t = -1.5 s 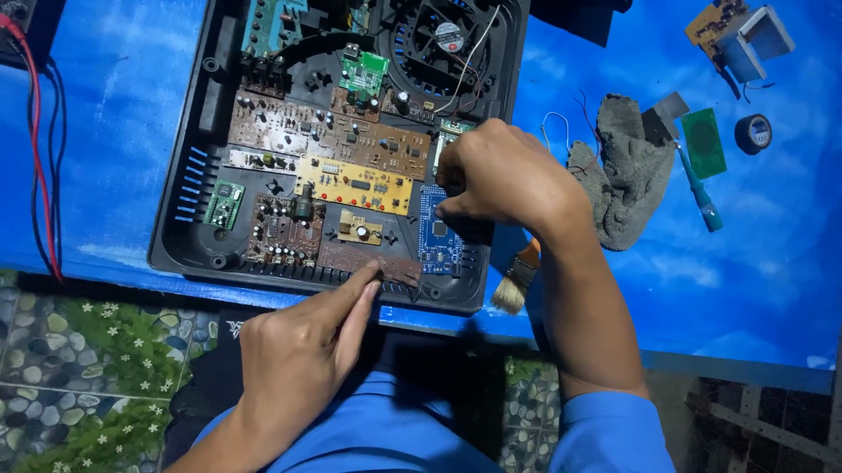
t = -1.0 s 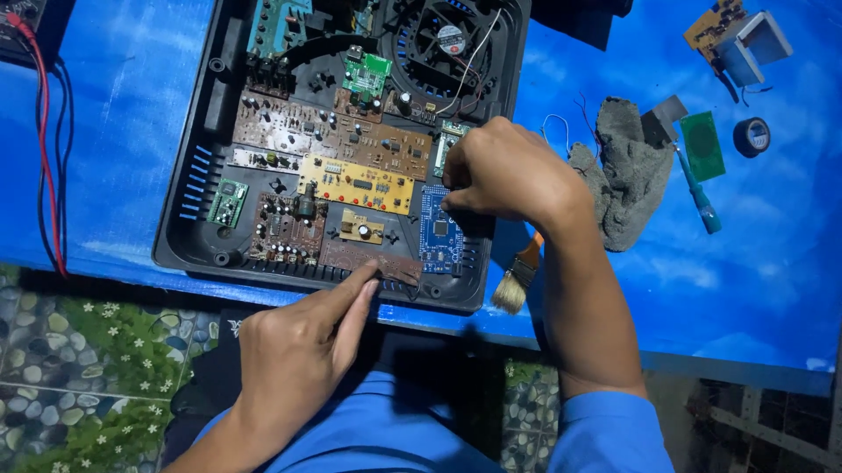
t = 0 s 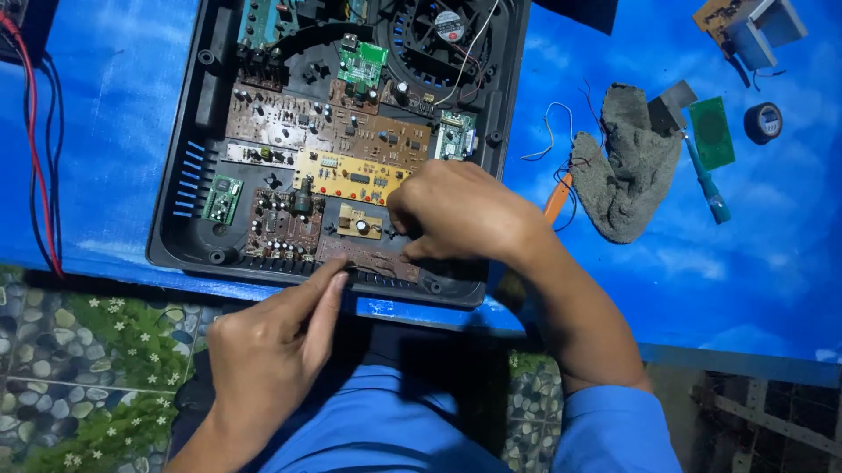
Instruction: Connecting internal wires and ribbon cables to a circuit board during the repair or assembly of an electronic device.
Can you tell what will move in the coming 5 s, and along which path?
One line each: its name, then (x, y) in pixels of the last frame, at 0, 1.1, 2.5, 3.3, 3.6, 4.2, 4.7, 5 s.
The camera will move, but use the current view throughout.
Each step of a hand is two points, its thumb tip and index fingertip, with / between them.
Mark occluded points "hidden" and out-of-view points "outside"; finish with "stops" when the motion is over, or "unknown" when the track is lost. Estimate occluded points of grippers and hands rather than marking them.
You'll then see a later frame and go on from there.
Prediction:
short thin black wire: (372, 263) (297, 249) (403, 253) (380, 250) (376, 250) (376, 253) (296, 222) (239, 200)
left hand: (329, 281)/(333, 253) (251, 261)/(248, 235) (378, 277)/(381, 254) (354, 275)/(357, 252) (349, 274)/(354, 249) (355, 268)/(350, 246) (326, 260)/(326, 236) (219, 244)/(218, 223)
right hand: (415, 256)/(411, 230) (452, 229)/(431, 181) (464, 222)/(476, 182) (459, 213)/(470, 180) (460, 212)/(474, 178) (462, 205)/(480, 177) (424, 261)/(417, 230) (400, 253)/(407, 245)

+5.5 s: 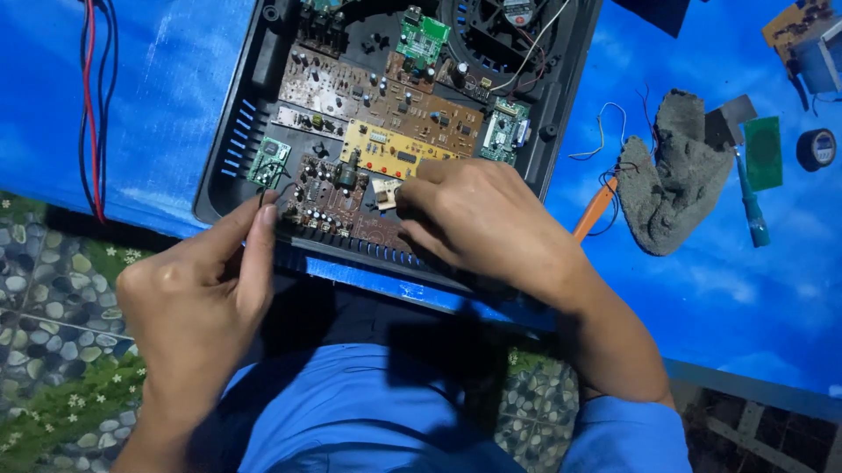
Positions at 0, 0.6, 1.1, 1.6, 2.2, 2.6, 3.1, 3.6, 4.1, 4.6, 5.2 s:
short thin black wire: (279, 176) (277, 188) (270, 187) (261, 186) (262, 191) (258, 189) (259, 189) (259, 189) (258, 187) (265, 188) (269, 193)
small tan circuit board with a capacitor: (387, 194) hidden hidden hidden hidden (401, 208) (397, 197) (392, 195) (402, 198) stops
left hand: (255, 210)/(251, 192) (248, 213)/(245, 199) (243, 211)/(235, 197) (237, 213)/(232, 196) (232, 216)/(229, 196) (231, 214)/(228, 198) (233, 214)/(229, 200) (231, 216)/(227, 199) (230, 214)/(227, 199) (234, 214)/(229, 197) (238, 216)/(233, 199)
right hand: (416, 219)/(421, 202) (357, 188)/(373, 170) (355, 186)/(368, 174) (362, 183)/(366, 173) (357, 180)/(371, 160) (418, 228)/(422, 184) (424, 203)/(422, 186) (420, 201)/(419, 187) (432, 210)/(428, 176) (478, 225)/(465, 191) (472, 243)/(468, 215)

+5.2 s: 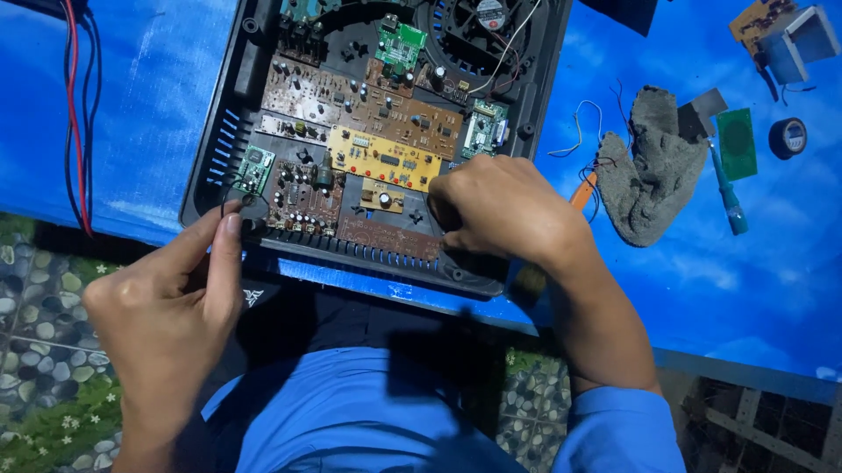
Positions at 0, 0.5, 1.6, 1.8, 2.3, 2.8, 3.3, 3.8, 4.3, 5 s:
short thin black wire: (251, 196) (253, 195) (267, 202) (297, 207) (389, 224) (351, 230) (388, 229) (433, 229) (442, 254) (442, 230)
left hand: (220, 220)/(214, 203) (222, 219)/(216, 202) (236, 223)/(231, 204) (312, 232)/(312, 208) (350, 251)/(356, 236) (331, 238)/(333, 223) (322, 229)/(316, 165) (418, 269)/(414, 285) (398, 240)/(432, 219) (397, 242)/(400, 228)
right hand: (459, 241)/(454, 213) (454, 229)/(456, 202) (423, 220)/(429, 173) (395, 232)/(365, 161) (422, 213)/(417, 197) (488, 182)/(485, 172) (511, 175)/(508, 157) (467, 223)/(470, 202) (467, 283)/(463, 281) (488, 241)/(470, 232)

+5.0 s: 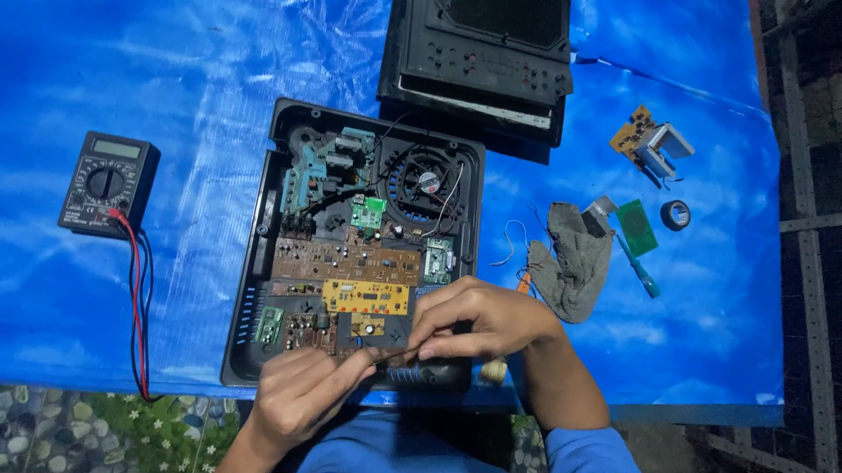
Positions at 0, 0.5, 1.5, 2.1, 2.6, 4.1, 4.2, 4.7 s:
short thin black wire: (396, 353) (397, 345) (380, 348) (368, 313) (384, 292) (385, 291) (384, 291) (371, 291)
left hand: (367, 366)/(368, 357) (365, 356)/(363, 345) (365, 356)/(367, 347) (341, 330)/(343, 320) (363, 344)/(370, 324) (368, 322)/(394, 312) (372, 323)/(392, 312) (344, 312)/(353, 300)
right hand: (427, 356)/(414, 352) (448, 321)/(430, 316) (402, 363)/(390, 344) (428, 311)/(419, 301) (406, 288)/(395, 280) (403, 277)/(397, 278) stops

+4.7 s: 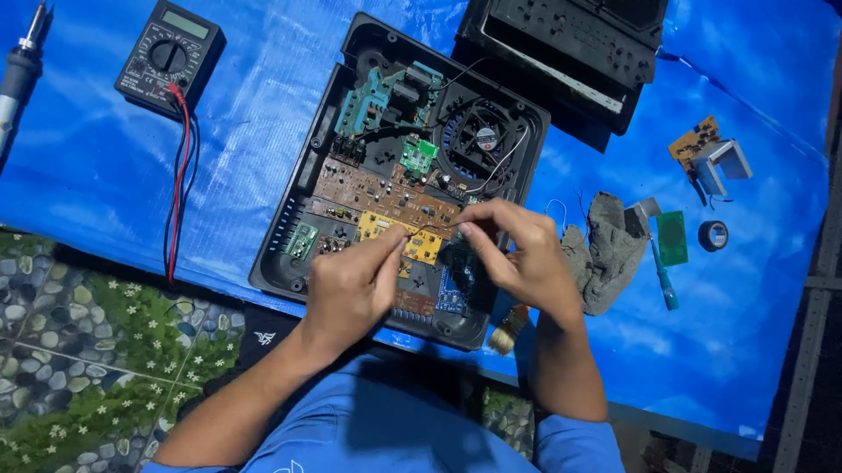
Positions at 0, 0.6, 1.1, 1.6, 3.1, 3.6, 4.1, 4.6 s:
short thin black wire: (432, 227) (406, 250) (446, 153) (447, 125) (450, 123) (451, 123) (447, 128) (446, 133)
left hand: (401, 241)/(412, 232) (357, 247)/(371, 230) (417, 175)/(432, 167) (419, 145)/(428, 141) stops
right hand: (465, 226)/(457, 224) (451, 264)/(438, 261) (468, 160)/(462, 148) (472, 138)/(462, 125) (472, 133)/(465, 121) (474, 129)/(466, 118) (469, 133)/(465, 128) (470, 142)/(465, 137)

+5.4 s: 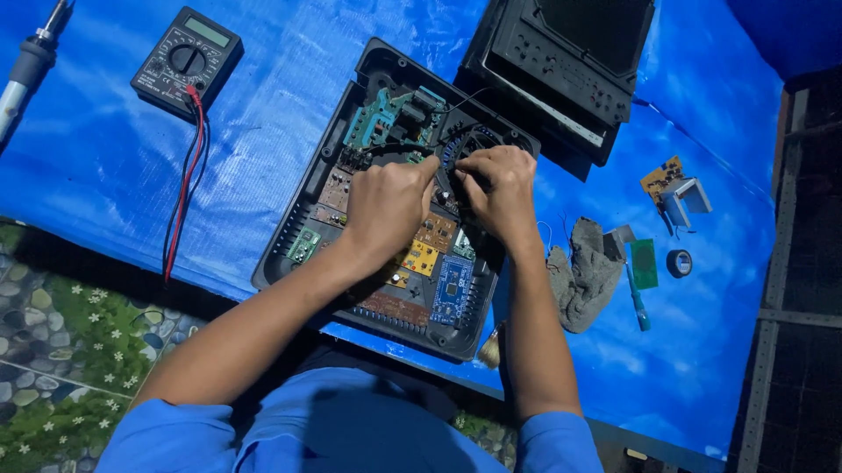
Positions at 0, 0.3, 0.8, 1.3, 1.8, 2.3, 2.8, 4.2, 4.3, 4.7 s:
left hand: (426, 173)/(433, 170) (420, 171)/(428, 170) (375, 202)/(381, 196) (397, 211)/(388, 209) (422, 228)/(393, 204) (414, 228)/(392, 208) stops
right hand: (460, 169)/(459, 163) (437, 176)/(438, 159) (440, 175)/(437, 170) (438, 178)/(434, 170) (438, 181)/(435, 174) (443, 179)/(442, 176) (438, 187)/(438, 181) (430, 191)/(434, 190) stops

